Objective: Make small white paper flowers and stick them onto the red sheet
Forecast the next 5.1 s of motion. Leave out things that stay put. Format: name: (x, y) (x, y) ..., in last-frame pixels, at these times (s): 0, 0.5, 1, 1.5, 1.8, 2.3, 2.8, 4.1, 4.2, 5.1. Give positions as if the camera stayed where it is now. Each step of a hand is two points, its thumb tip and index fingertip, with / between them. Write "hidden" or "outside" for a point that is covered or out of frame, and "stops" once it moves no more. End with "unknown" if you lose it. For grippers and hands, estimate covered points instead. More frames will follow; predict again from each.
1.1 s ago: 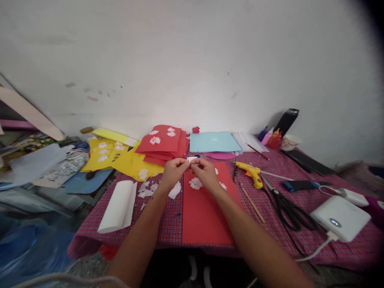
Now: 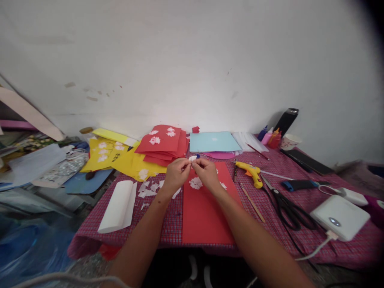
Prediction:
right hand: (194, 164)/(193, 168) (195, 165)/(194, 167) (195, 165)/(195, 168) (193, 165)/(194, 170) (194, 164)/(193, 168) (195, 162)/(196, 166) (194, 162)/(194, 164) stops

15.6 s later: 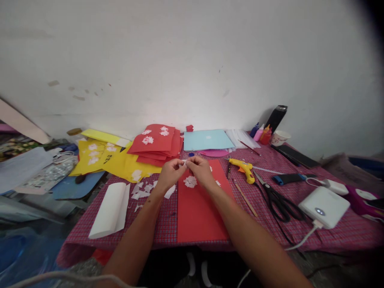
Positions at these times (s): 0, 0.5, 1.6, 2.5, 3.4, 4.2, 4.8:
small folded white paper: (184, 162) (184, 163) (182, 161) (157, 152) (183, 162) (181, 160) (181, 159)
left hand: (187, 166)/(186, 166) (182, 164)/(184, 169) (180, 160)/(180, 161) (157, 153)/(156, 153) (184, 163)/(184, 164) (183, 164)/(182, 165) (184, 163)/(188, 162)
right hand: (187, 163)/(187, 166) (188, 163)/(188, 166) (190, 160)/(191, 162) (172, 186)/(165, 186) (188, 160)/(188, 164) stops

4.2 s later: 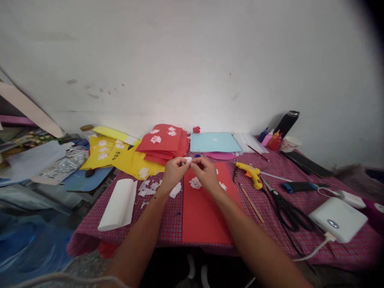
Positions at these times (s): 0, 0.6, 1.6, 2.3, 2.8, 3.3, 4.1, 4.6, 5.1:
small folded white paper: (188, 160) (189, 159) (186, 159) (175, 153) (191, 163) (172, 153) (186, 160) (191, 162) (190, 162)
small white paper square: hidden hidden (199, 159) (174, 188) (174, 188) (174, 188) hidden hidden hidden
left hand: (191, 164)/(189, 166) (192, 163)/(195, 163) (186, 159)/(185, 160) (174, 154)/(175, 154) (191, 163)/(192, 165) (172, 154)/(172, 152) (188, 162)/(188, 157) (195, 166)/(192, 156) (192, 164)/(191, 159)
right hand: (194, 164)/(193, 165) (194, 162)/(192, 164) (202, 159)/(203, 160) (190, 172)/(184, 170) (196, 163)/(195, 160) (192, 167)/(191, 169) (194, 163)/(192, 161) stops

